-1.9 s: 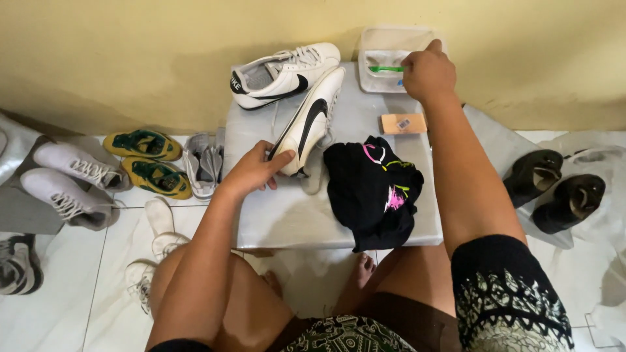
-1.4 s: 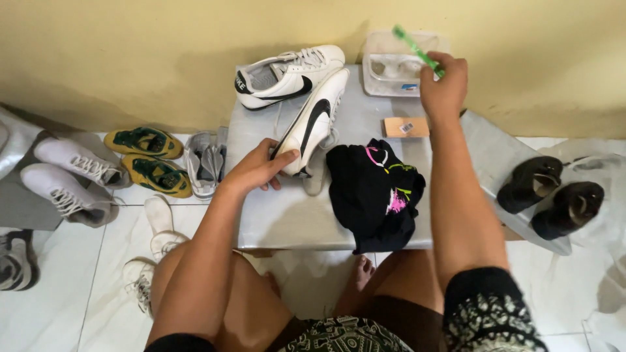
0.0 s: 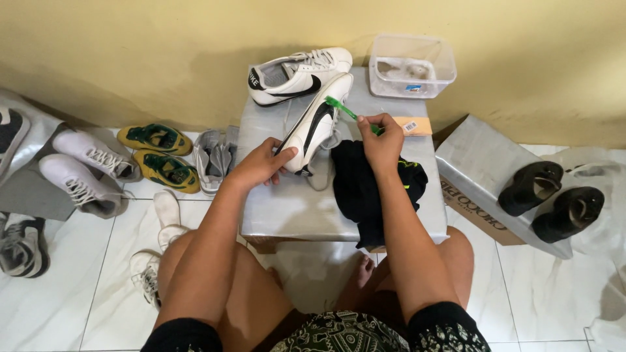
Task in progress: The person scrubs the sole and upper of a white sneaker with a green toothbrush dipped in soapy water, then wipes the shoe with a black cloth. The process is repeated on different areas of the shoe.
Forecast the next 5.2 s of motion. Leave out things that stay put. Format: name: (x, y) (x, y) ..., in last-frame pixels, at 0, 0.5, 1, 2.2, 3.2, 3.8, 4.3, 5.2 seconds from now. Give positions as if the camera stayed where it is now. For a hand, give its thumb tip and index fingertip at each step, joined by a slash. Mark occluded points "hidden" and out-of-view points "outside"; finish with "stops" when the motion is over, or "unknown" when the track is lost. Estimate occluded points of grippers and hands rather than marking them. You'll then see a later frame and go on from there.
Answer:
green toothbrush: (352, 114) (340, 124) (352, 119) (332, 136) (331, 139) (355, 116) (407, 66) (391, 86)
right hand: (362, 119)/(365, 122) (349, 125)/(355, 128) (361, 124)/(369, 128) (342, 139)/(343, 133) (340, 139)/(346, 136) (368, 122)/(371, 123) (416, 65)/(419, 66) (398, 104)/(399, 88)

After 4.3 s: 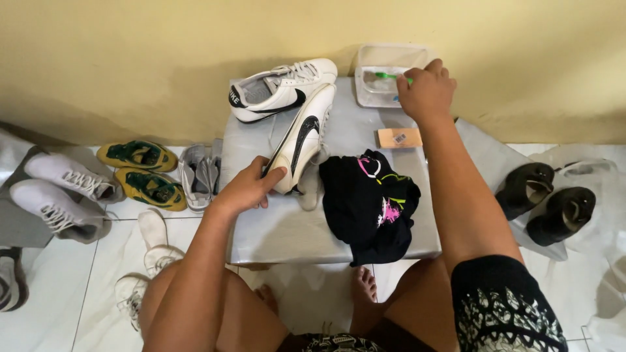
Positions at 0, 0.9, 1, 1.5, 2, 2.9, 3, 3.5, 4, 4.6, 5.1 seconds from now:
white sneaker with black swoosh: (301, 139) (303, 140) (303, 140) (302, 141) (303, 141) (303, 141) (303, 141) (304, 142) (307, 143) (310, 146) (316, 145)
green toothbrush: (394, 77) (379, 101) (350, 111) (317, 161) (323, 155) (329, 144) (343, 130) (329, 144) (323, 160) (399, 88) (416, 86)
right hand: (403, 77)/(406, 76) (386, 119)/(387, 102) (369, 127)/(366, 119) (327, 162)/(332, 156) (330, 155)/(334, 153) (336, 147)/(342, 145) (353, 139)/(356, 140) (339, 148)/(340, 146) (330, 158)/(335, 155) (407, 119)/(412, 97) (435, 100)/(426, 101)

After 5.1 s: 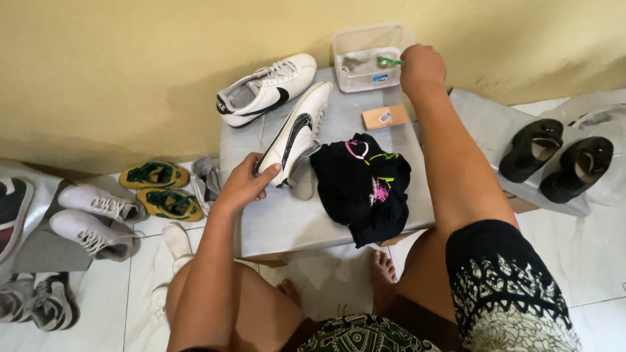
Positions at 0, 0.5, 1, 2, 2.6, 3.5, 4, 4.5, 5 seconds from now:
white sneaker with black swoosh: (297, 134) (295, 133) (291, 136) (275, 160) (285, 141) (294, 133) (280, 151) (280, 155) (286, 139)
black cloth with colorful print: (362, 188) (362, 188) (370, 161) (331, 144) (334, 160) (339, 174) (324, 130) (336, 148) (333, 162)
right hand: (413, 72)/(406, 75) (344, 144)/(349, 136) (384, 119)/(387, 116) (285, 119)/(292, 93) (287, 151)/(280, 136) (303, 184)/(298, 171) (323, 87)/(325, 70) (292, 127)/(294, 110) (288, 165)/(284, 149)

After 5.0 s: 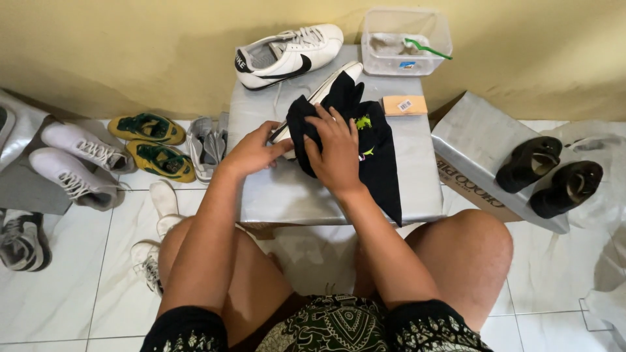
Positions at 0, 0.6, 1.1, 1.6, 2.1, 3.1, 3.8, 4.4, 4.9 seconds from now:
white sneaker with black swoosh: (307, 110) (315, 104) (311, 98) (309, 94) (315, 88) (317, 107) (299, 107) (312, 106) (312, 107)
green toothbrush: (428, 49) (428, 49) (428, 49) (430, 48) (435, 28) (408, 28) (345, 94) (343, 105) (342, 104)
black cloth with colorful print: (352, 142) (358, 148) (381, 162) stops
left hand: (296, 142)/(282, 130) (289, 130)/(280, 132) (280, 119)/(268, 121) (279, 121)/(274, 96) (297, 123)/(294, 103) (316, 145)/(308, 117) (286, 122)/(280, 118) (305, 120)/(294, 125) (308, 126)/(300, 121)
right hand: (307, 137)/(306, 119) (371, 140)/(373, 133) (370, 171)/(368, 154) (461, 38)/(472, 51) (452, 49)/(454, 45) (403, 77)/(397, 67) (364, 100)/(367, 114) (358, 114)/(358, 119) (360, 112)/(357, 115)

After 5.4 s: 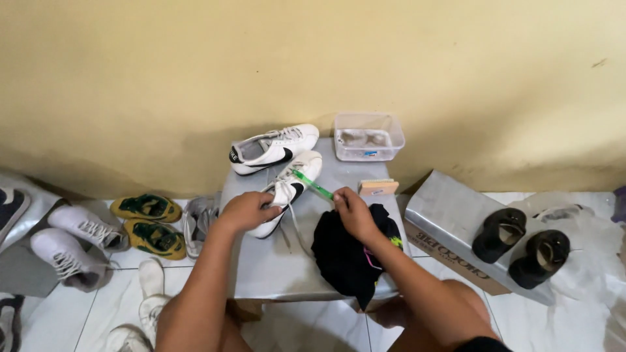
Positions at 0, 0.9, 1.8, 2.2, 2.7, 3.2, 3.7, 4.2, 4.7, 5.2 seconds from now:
white sneaker with black swoosh: (288, 191) (300, 193) (310, 183) (313, 174) stops
green toothbrush: (315, 187) (356, 176) (361, 160) (359, 155) (348, 165) (336, 178) (340, 180) (346, 169) (337, 172) (347, 175)
left hand: (282, 209)/(276, 207) (278, 209)/(269, 215) (291, 197)/(280, 201) (295, 190)/(283, 202) (298, 192)/(284, 205) stops
right hand: (337, 196)/(334, 198) (379, 179)/(378, 181) (371, 158)/(381, 161) (371, 159)/(377, 165) (364, 168)/(368, 171) (351, 177)/(360, 179) (350, 171)/(358, 176) (360, 165)/(364, 169) (350, 168)/(357, 171) (357, 169)/(364, 171)

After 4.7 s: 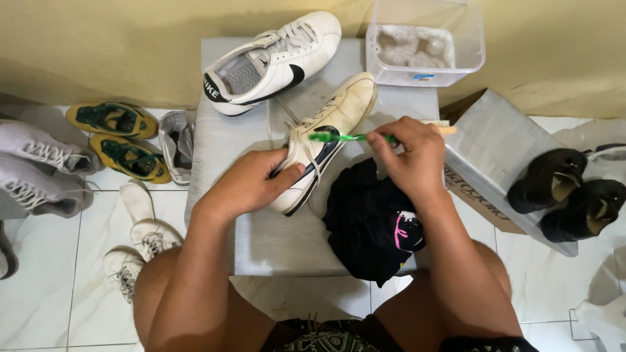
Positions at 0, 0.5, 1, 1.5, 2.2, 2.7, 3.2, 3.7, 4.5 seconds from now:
green toothbrush: (350, 138) (362, 143) (363, 146) (347, 155) (371, 130) (350, 149) (328, 172) (315, 180) (342, 159)
left hand: (300, 168)/(285, 180) (302, 168)/(285, 180) (303, 168)/(286, 181) (303, 167)/(286, 181) (303, 167)/(282, 181) (302, 164)/(284, 180) (290, 161)/(288, 181) stops
right hand: (367, 134)/(375, 137) (376, 136)/(385, 139) (377, 138)/(385, 139) (362, 142)/(371, 143) (387, 122)/(394, 125) (365, 138)/(374, 140) (337, 160)/(350, 157) (327, 167)/(339, 165) (352, 149)/(363, 149)

